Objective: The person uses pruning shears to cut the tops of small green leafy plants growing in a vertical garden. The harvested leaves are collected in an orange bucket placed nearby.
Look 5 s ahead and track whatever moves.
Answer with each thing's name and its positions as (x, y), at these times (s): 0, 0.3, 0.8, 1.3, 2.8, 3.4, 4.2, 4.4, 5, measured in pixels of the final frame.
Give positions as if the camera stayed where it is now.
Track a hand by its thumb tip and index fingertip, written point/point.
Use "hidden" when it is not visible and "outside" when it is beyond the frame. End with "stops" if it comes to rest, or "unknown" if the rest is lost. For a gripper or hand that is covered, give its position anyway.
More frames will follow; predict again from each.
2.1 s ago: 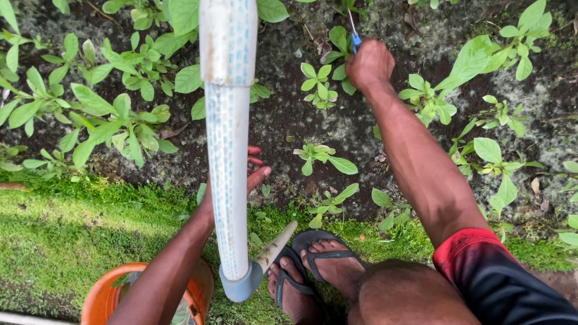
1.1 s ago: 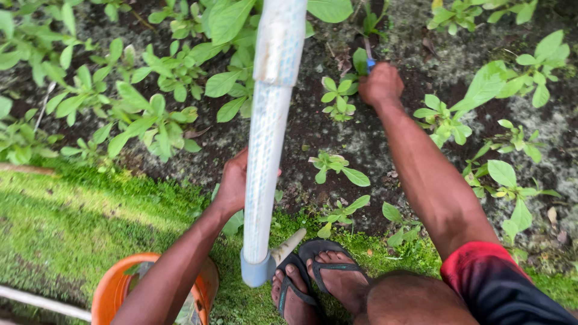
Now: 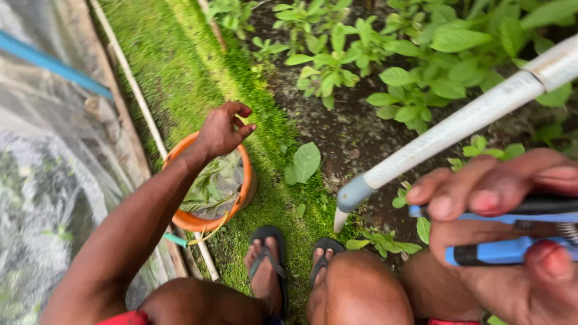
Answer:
blue-handled pruning shears: (533, 230) (372, 206) (215, 175) (268, 149) (186, 53) (171, 77) (195, 136) (203, 145) (244, 163)
orange bucket: (209, 181) (209, 181) (209, 181) (223, 184) (53, 77) (48, 61) (2, 66) (96, 96) (96, 96)
left hand: (253, 127)/(248, 112) (208, 136)/(201, 120) (146, 252)/(153, 217) (170, 260)/(175, 243) (29, 24)/(17, 47) (32, 30)/(25, 58) (113, 149)/(110, 140) (137, 137)/(138, 130) (263, 147)/(263, 139)
right hand: (560, 258)/(539, 197) (329, 233)/(326, 193) (216, 191)/(215, 172) (262, 160)/(273, 155) (171, 50)/(173, 54) (160, 80)/(161, 77) (193, 143)/(197, 137) (201, 149)/(204, 149) (238, 166)/(245, 166)

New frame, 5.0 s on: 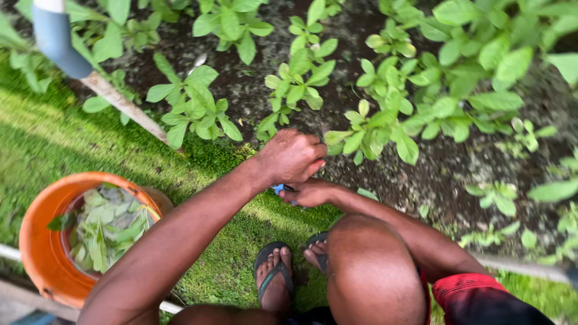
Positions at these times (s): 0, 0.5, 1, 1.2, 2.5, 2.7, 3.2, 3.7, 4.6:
blue-handled pruning shears: (281, 189) (344, 218) (374, 234) (374, 223) (367, 167) (367, 168) (365, 169) (363, 169) (366, 126)
left hand: (319, 166)/(314, 157) (384, 178)/(380, 169) (398, 184)/(395, 175) (386, 176)/(383, 168) (367, 111)/(367, 104) (356, 104)/(360, 101) (345, 103)/(348, 98) (337, 101)/(346, 89) (320, 116)/(327, 101)
right hand: (279, 194)/(280, 191) (347, 228)/(350, 218) (377, 241)/(380, 236) (376, 232)/(379, 226) (358, 173)/(358, 169) (358, 174)/(358, 170) (357, 174)/(357, 169) (356, 175)/(354, 170) (360, 129)/(365, 133)

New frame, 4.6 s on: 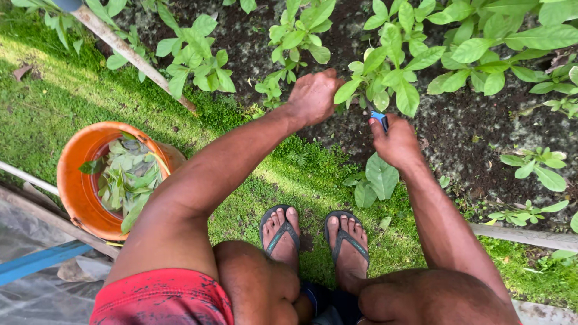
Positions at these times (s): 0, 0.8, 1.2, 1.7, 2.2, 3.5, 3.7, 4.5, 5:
blue-handled pruning shears: (379, 119) (379, 115) (376, 113) (378, 119) (398, 155) (358, 132) (382, 143) (396, 154) (387, 118)
bunch of cut green leaves: hidden hidden hidden hidden hidden (338, 96) (349, 125) (352, 88) (354, 63)
left hand: (331, 103)/(341, 87) (331, 93)/(335, 90) (332, 95)/(333, 89) (332, 96)/(336, 93) (313, 173)/(324, 147) (338, 104)/(335, 100) (352, 133)/(351, 132) (364, 139)/(375, 136) (351, 62)/(348, 61)
right hand: (372, 121)/(378, 126) (374, 118)/(382, 121) (372, 119)/(380, 123) (374, 121)/(380, 129) (394, 155)/(398, 163) (350, 134)/(347, 140) (364, 142)/(365, 142) (381, 151)/(380, 154) (381, 119)/(378, 127)

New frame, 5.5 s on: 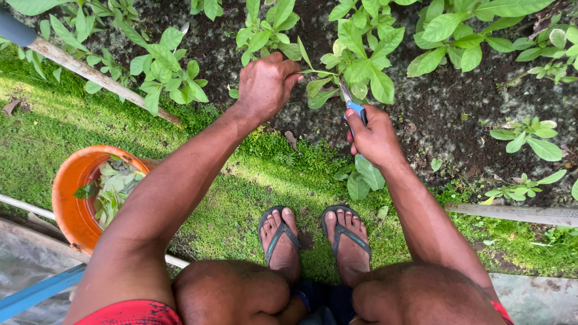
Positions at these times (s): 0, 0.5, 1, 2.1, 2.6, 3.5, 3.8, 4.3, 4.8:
blue-handled pruning shears: (354, 108) (355, 109) (350, 116) (369, 135) (343, 145) (361, 104) (359, 103) (354, 102) (355, 107)
bunch of cut green leaves: (309, 70) (318, 74) hidden (311, 128) (302, 163) hidden hidden hidden hidden
left hand: (301, 76)/(298, 71) (313, 81)/(308, 72) (326, 79)/(331, 75) (307, 141)/(309, 116) (324, 138)/(334, 142) (344, 56)/(355, 38) (335, 53)/(346, 38) (335, 63)/(350, 46) (318, 48)/(327, 48)
right hand: (349, 112)/(347, 121) (351, 110)/(346, 121) (350, 108)/(341, 121) (340, 134)/(344, 133) (324, 151)/(327, 147) (357, 105)/(351, 114) (354, 104)/(348, 112) (351, 101)/(344, 111) (355, 106)/(346, 117)

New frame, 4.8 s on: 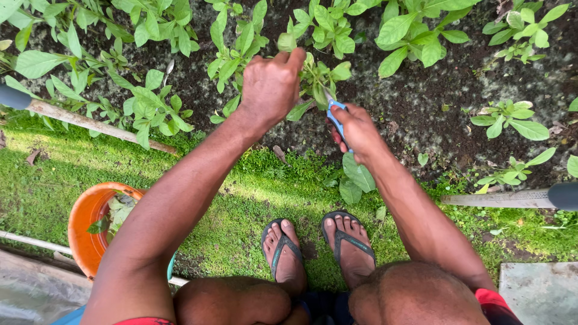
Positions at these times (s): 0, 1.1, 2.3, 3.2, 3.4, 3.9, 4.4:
blue-handled pruning shears: (335, 108) (362, 143) (377, 137) (332, 103) stops
bunch of cut green leaves: hidden (297, 130) (316, 102) (262, 56) (261, 58) (289, 53) (298, 58)
left hand: (286, 60)/(294, 59) (310, 129)/(312, 131) (331, 105)/(319, 96) (285, 55)/(277, 56) (286, 56)/(278, 57) (310, 58)/(302, 57) (319, 63)/(309, 59)
right hand: (334, 108)/(329, 120) (345, 150)/(349, 152) (361, 138)/(361, 137) (327, 103)/(327, 113) (325, 102)/(324, 110) (329, 99)/(326, 113) (332, 100)/(326, 114)

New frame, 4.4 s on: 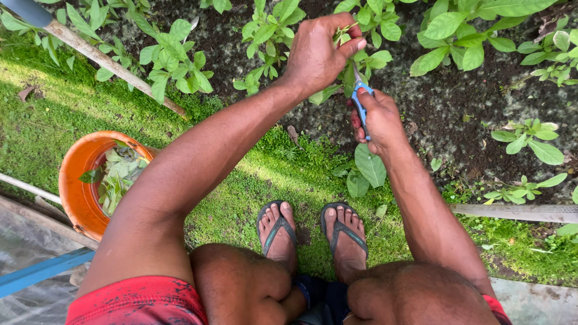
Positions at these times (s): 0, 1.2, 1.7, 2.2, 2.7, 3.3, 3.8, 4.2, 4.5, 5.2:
blue-handled pruning shears: (361, 92) (388, 111) (386, 118) (383, 120) (405, 108) (370, 102) (374, 100) (430, 126) (404, 134) (443, 160)
bunch of cut green leaves: (341, 35) (313, 87) (315, 94) (343, 105) (311, 76) (359, 47) (361, 54) (367, 101) (352, 84) (422, 131)
left hand: (362, 45)/(353, 39) (346, 86)/(341, 86) (344, 95)/(339, 98) (339, 102)/(352, 103) (381, 103)/(371, 76) (364, 57)/(354, 48) (368, 61)/(358, 54) (392, 110)/(385, 104) (375, 85)/(371, 91) (406, 126)/(412, 121)
right hand: (362, 88)/(352, 102) (361, 116)/(367, 107) (357, 121)/(366, 115) (358, 135)/(371, 121) (386, 112)/(388, 110) (367, 102)/(361, 110) (373, 103)/(365, 110) (401, 118)/(406, 114) (377, 138)/(380, 135) (431, 149)/(428, 152)

